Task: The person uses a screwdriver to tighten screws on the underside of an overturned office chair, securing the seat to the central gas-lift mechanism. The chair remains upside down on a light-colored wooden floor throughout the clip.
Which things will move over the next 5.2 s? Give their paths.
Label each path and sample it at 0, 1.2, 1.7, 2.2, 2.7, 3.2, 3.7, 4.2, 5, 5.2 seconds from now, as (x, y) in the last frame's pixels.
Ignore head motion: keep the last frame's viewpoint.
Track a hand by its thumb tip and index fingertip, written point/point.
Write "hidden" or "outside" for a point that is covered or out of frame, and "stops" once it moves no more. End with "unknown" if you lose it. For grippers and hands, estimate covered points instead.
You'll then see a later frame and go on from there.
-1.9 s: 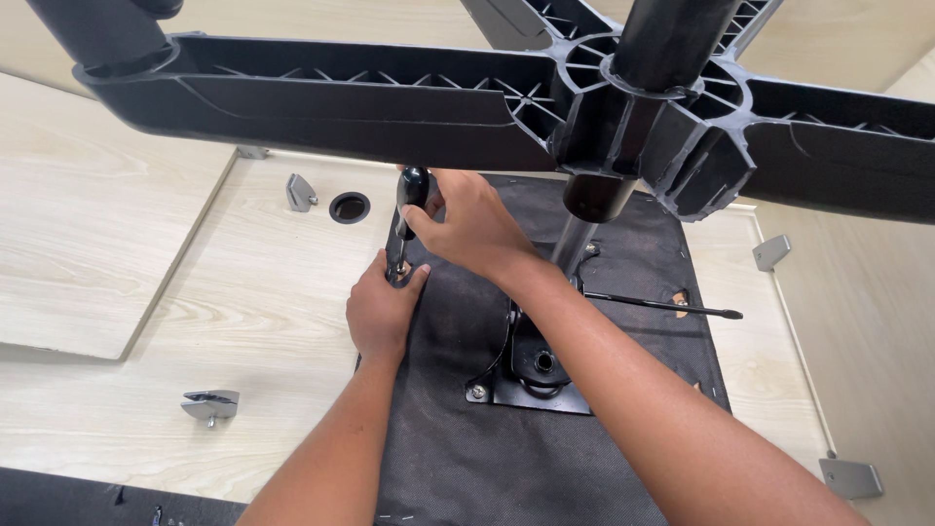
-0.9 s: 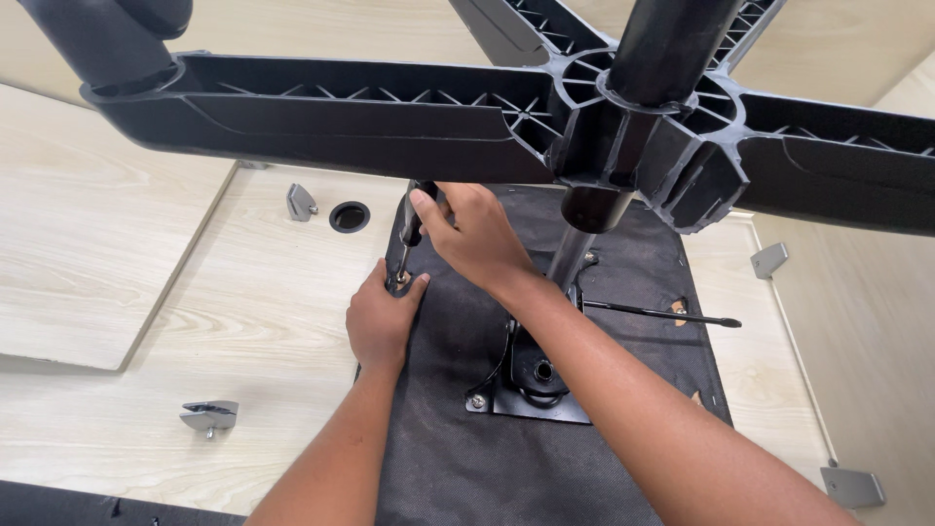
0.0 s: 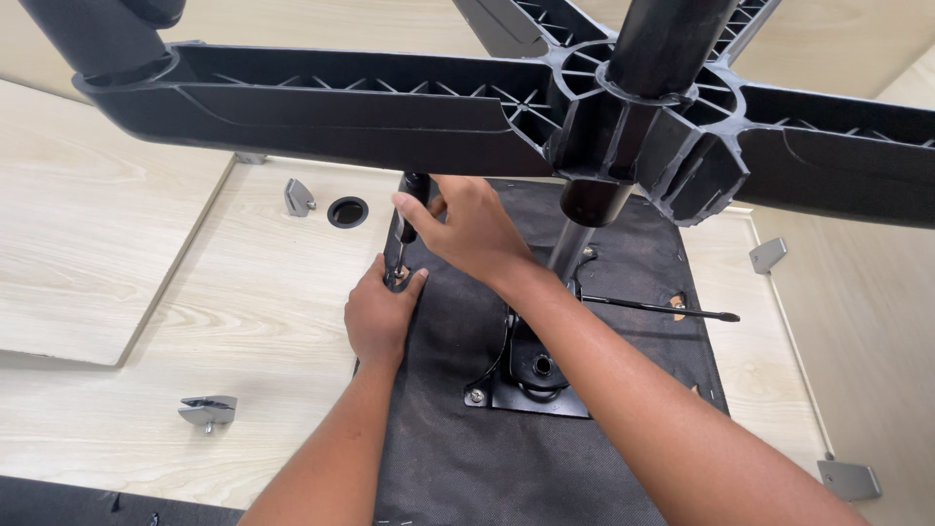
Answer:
left hand: (428, 275)/(382, 261) (429, 274)/(382, 260) (428, 275)/(397, 275) (427, 273)/(395, 269) (427, 273)/(390, 266) (427, 275)/(396, 275) (427, 276)/(394, 271) (428, 273)/(399, 275) (427, 276)/(398, 277) (427, 275)/(393, 271)
right hand: (397, 204)/(424, 196) (398, 204)/(423, 187) (390, 207)/(426, 205) (399, 208)/(425, 205) (406, 203)/(419, 200) (395, 224)/(401, 189) (385, 216)/(406, 184) (384, 205)/(386, 173) (393, 199)/(398, 205) (387, 201)/(419, 220)

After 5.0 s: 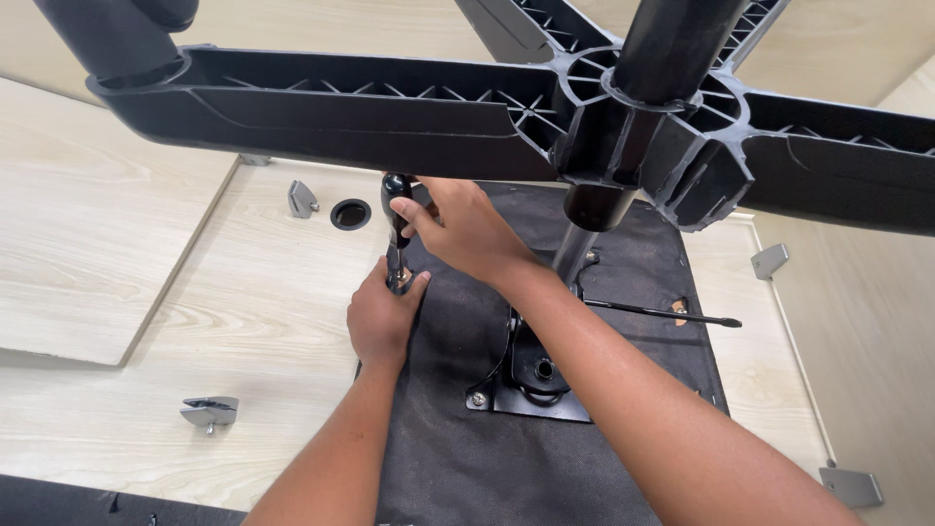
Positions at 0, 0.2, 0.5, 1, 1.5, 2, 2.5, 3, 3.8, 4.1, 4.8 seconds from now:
black-handled screwdriver: (402, 226) (401, 227) (405, 226) (403, 223) (398, 226) (410, 225) (450, 261) (462, 323) (624, 404) (634, 411) (629, 397)
left hand: (430, 277)/(401, 278) (430, 275)/(395, 272) (429, 276)/(400, 278) (430, 273)/(390, 260) (429, 275)/(403, 280) (429, 274)/(391, 262) (418, 270)/(381, 261) (422, 267)/(384, 260) (434, 285)/(410, 257) (495, 349)/(484, 317) (491, 386)/(469, 337)
right hand: (397, 200)/(402, 206) (391, 201)/(423, 221) (378, 204)/(412, 208) (386, 197)/(378, 173) (370, 208)/(375, 178) (387, 200)/(408, 184) (449, 262)/(463, 227) (460, 357)/(477, 337) (608, 406)/(631, 429) (621, 410)/(644, 427) (640, 386)/(650, 350)

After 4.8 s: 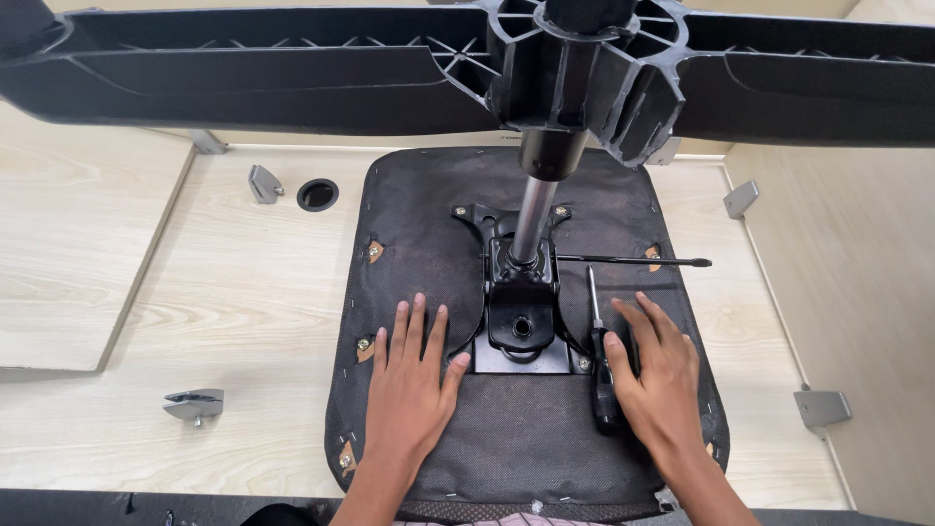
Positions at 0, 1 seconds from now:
right hand: (607, 338)/(617, 303) (579, 358)/(598, 309)

